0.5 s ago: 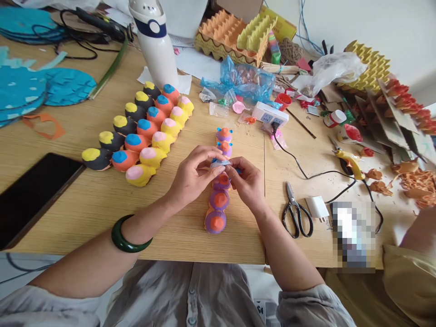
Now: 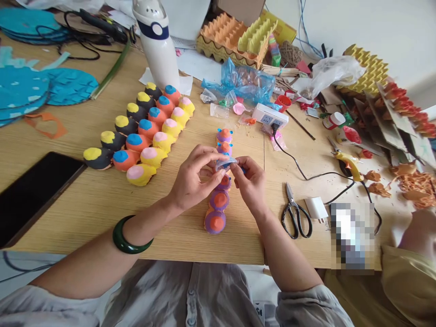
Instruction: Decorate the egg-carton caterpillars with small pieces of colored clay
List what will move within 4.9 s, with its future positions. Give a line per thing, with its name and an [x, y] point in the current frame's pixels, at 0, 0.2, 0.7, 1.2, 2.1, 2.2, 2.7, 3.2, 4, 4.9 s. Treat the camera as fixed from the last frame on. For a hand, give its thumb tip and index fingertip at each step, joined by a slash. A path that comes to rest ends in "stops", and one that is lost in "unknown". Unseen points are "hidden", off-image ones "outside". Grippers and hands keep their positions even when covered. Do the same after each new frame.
small lump of blue clay: [244, 170] [242, 171] [236, 175] hidden hidden hidden hidden hidden hidden [245, 176]
left hand: [224, 169]/[227, 161] [229, 171]/[232, 156] [215, 165]/[225, 158] [226, 162]/[230, 157] [227, 171]/[229, 157] [226, 173]/[231, 159] [224, 168]/[233, 156] [224, 163]/[224, 165] [221, 159]/[220, 165] [221, 166]/[225, 165]
right hand: [227, 162]/[232, 168] [228, 164]/[230, 170] [222, 173]/[226, 179] [230, 161]/[233, 168] [235, 166]/[246, 173] [238, 166]/[248, 172] [234, 160]/[239, 165] [223, 173]/[229, 177] [227, 164]/[235, 179] [224, 168]/[239, 184]

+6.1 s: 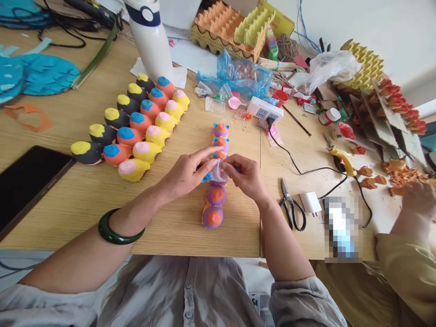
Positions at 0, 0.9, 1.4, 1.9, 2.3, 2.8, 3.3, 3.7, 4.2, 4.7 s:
small clear bag of blue clay: [215, 173] [215, 175] [213, 176] [212, 173] [214, 171] [206, 150] [206, 153] [214, 159] [209, 169] [211, 170]
small lump of blue clay: [237, 167] [241, 167] [241, 164] [240, 162] [244, 168] [242, 151] hidden hidden hidden hidden
left hand: [218, 161]/[225, 148] [221, 166]/[225, 162] [219, 162]/[207, 176] [216, 159]/[202, 173] [214, 157]/[202, 170] [201, 143]/[201, 156] [208, 150]/[204, 158] [214, 154]/[214, 159] [220, 160]/[216, 170] [214, 156]/[209, 171]
right hand: [219, 163]/[222, 168] [217, 167]/[229, 171] [218, 172]/[218, 173] [222, 168]/[223, 162] [228, 163]/[235, 171] [238, 151]/[237, 148] [231, 148]/[232, 162] [213, 162]/[221, 176] [211, 168]/[225, 184] [217, 163]/[220, 179]

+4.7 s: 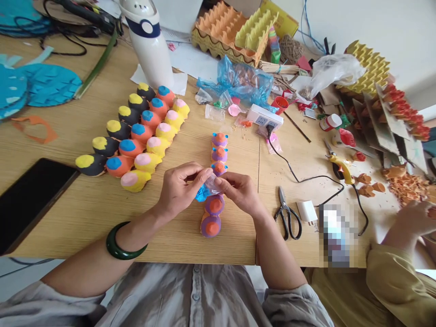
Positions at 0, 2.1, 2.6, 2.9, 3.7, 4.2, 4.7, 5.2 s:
small clear bag of blue clay: [207, 187] [237, 119] stops
purple and orange egg-carton caterpillar: [217, 182] [217, 182] [217, 182] [217, 182] [217, 182] [217, 182] [222, 178] [226, 174]
small lump of blue clay: hidden hidden [258, 159] [256, 160] [248, 158] [226, 167] [231, 166] [235, 163]
left hand: [211, 171]/[206, 184] [237, 119]/[242, 117] [228, 109]/[236, 107] [230, 125]/[237, 128] [221, 164]/[226, 166] [208, 165]/[215, 165] [210, 169]/[216, 169] [210, 170]/[218, 169]
right hand: [214, 180]/[217, 191] [253, 156]/[250, 157] [254, 157]/[256, 153] [252, 155]/[251, 156] [246, 158]/[248, 155] [224, 169]/[220, 166] [228, 167]/[225, 166] [233, 162]/[231, 163]

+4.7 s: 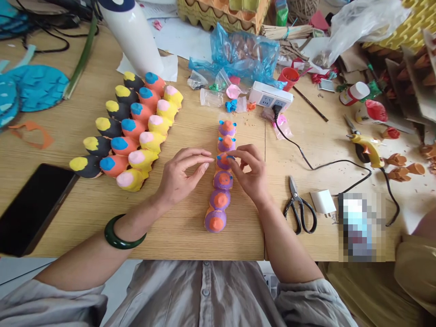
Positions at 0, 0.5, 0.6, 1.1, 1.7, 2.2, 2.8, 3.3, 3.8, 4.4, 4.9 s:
small lump of blue clay: [231, 157] [236, 153] [235, 156] [250, 146] [247, 150] stops
left hand: [207, 162]/[215, 162] [208, 164]/[217, 162] [210, 165]/[217, 163] [210, 166]/[217, 165] [227, 158]/[239, 154] [232, 156]/[235, 158] [229, 156]/[232, 155] [234, 155]/[234, 153] [232, 152]/[232, 154] [233, 153]/[235, 154] [241, 153]/[234, 154]
right hand: [228, 158]/[224, 158] [233, 152]/[231, 154] [232, 156]/[229, 154] [252, 142]/[250, 144] [250, 142]/[247, 145] stops

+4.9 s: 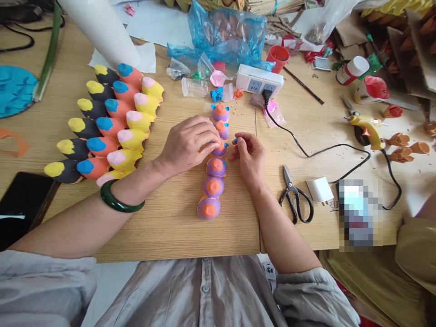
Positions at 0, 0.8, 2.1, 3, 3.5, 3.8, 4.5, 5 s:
small lump of blue clay: [235, 141] [235, 137] [221, 138] [218, 137] [220, 142] [221, 143] [215, 141] [237, 135]
left hand: [227, 144]/[220, 146] [216, 134]/[221, 142] [221, 137]/[225, 137] [216, 144]/[228, 137] [214, 144]/[229, 141] [215, 149]/[224, 153] [217, 140]/[221, 127] [207, 140]/[216, 135]
right hand: [238, 132]/[235, 136] [235, 140]/[234, 134] [239, 140]/[227, 111] [222, 149]/[232, 113] [222, 148]/[225, 115] [218, 152]/[214, 121] [213, 155]/[208, 134] [237, 136]/[238, 132]

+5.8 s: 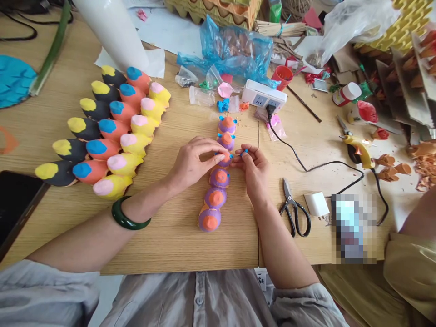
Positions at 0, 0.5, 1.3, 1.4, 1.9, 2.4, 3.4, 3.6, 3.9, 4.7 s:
tiny blue clay ball: hidden hidden hidden hidden [224, 156] [221, 155] [215, 151] [215, 151] hidden hidden

